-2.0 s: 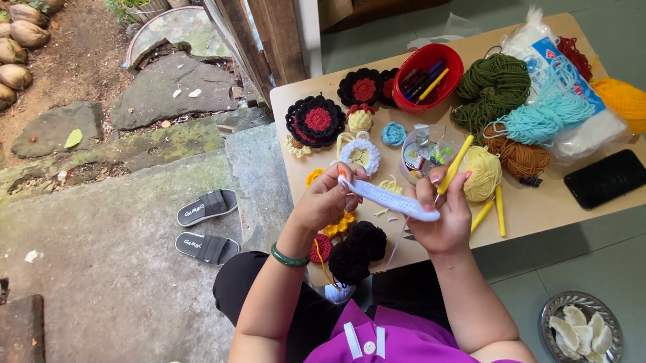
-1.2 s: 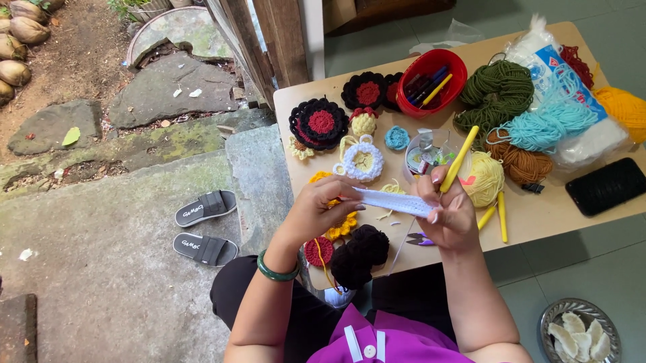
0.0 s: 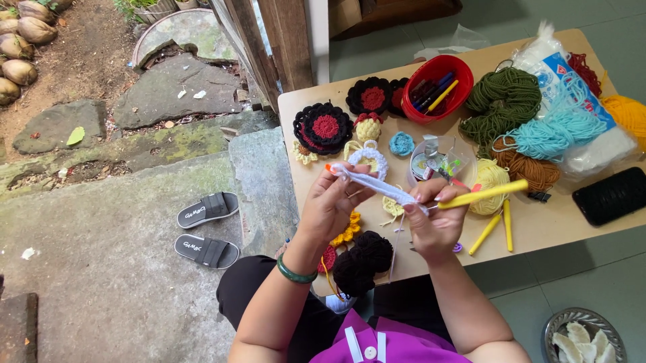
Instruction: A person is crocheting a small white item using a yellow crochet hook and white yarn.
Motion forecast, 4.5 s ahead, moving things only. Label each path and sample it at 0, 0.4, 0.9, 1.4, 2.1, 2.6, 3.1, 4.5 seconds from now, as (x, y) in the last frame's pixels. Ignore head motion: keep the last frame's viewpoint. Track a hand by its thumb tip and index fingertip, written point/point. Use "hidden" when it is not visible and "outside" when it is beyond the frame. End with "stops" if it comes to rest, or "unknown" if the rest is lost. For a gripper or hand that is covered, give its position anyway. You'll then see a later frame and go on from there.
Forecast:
white crocheted strip: (378, 186) (361, 194) (352, 196) (354, 190) (362, 195) (375, 183) (359, 187) (366, 191)
yellow crochet hook: (478, 196) (430, 221) (420, 223) (421, 219) (437, 218) (475, 191) (439, 172) (424, 154)
left hand: (347, 176)/(353, 167) (328, 159)/(339, 159) (317, 156)/(328, 165) (291, 157)/(326, 150) (337, 163)/(341, 136) (338, 165)/(335, 148) (324, 168)/(324, 165) (358, 186)/(349, 157)
right hand: (409, 204)/(443, 202) (367, 213)/(398, 212) (362, 213)/(392, 213) (366, 211)/(394, 211) (371, 220)/(402, 217) (407, 200)/(439, 192) (387, 203)/(412, 189) (398, 195)/(406, 174)

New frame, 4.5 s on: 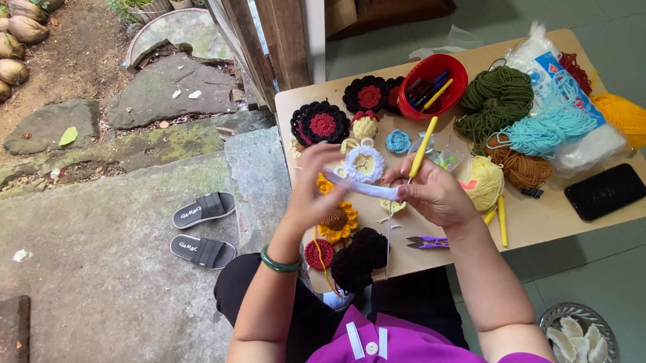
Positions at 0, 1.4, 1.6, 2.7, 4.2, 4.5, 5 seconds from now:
white crocheted strip: (363, 188) (369, 187) (370, 188) (358, 199) (397, 234) (398, 224) (392, 225)
yellow crochet hook: (421, 151) (427, 188) (440, 192) (443, 227) (453, 212) (448, 214) (445, 219)
left hand: (355, 183)/(347, 154) (369, 188)/(371, 178) (371, 192)/(373, 183) (379, 211)/(381, 218) (393, 228)/(396, 216) (399, 226)/(394, 205) (404, 229)/(406, 203)
right hand: (395, 191)/(404, 170) (411, 186)/(404, 181) (414, 191)/(408, 184) (411, 220)/(398, 209) (437, 215)/(427, 216) (431, 216)/(419, 215) (424, 219)/(412, 217)

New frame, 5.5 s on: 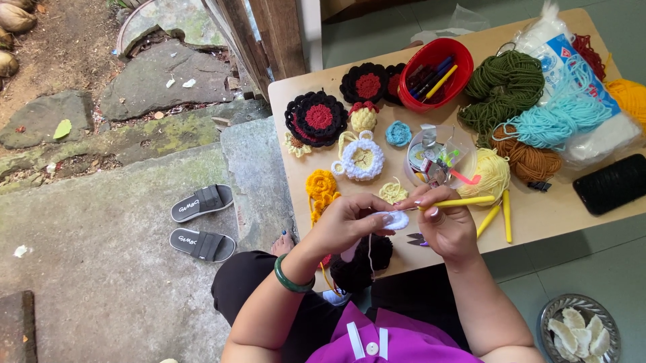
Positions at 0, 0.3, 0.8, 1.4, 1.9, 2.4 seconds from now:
yellow crochet hook: (449, 204) (451, 208) (461, 214) (464, 223) (460, 227) (454, 233)
left hand: (392, 220)/(397, 211) (385, 218)/(392, 217) (381, 219)/(387, 222) (383, 218)/(388, 221) (385, 215)/(387, 221) (392, 222)/(393, 215)
right hand: (431, 209)/(419, 210) (434, 217)/(422, 220) (435, 223)/(422, 226) (438, 229)/(423, 228) (432, 233)/(418, 229) (423, 230)/(412, 226)

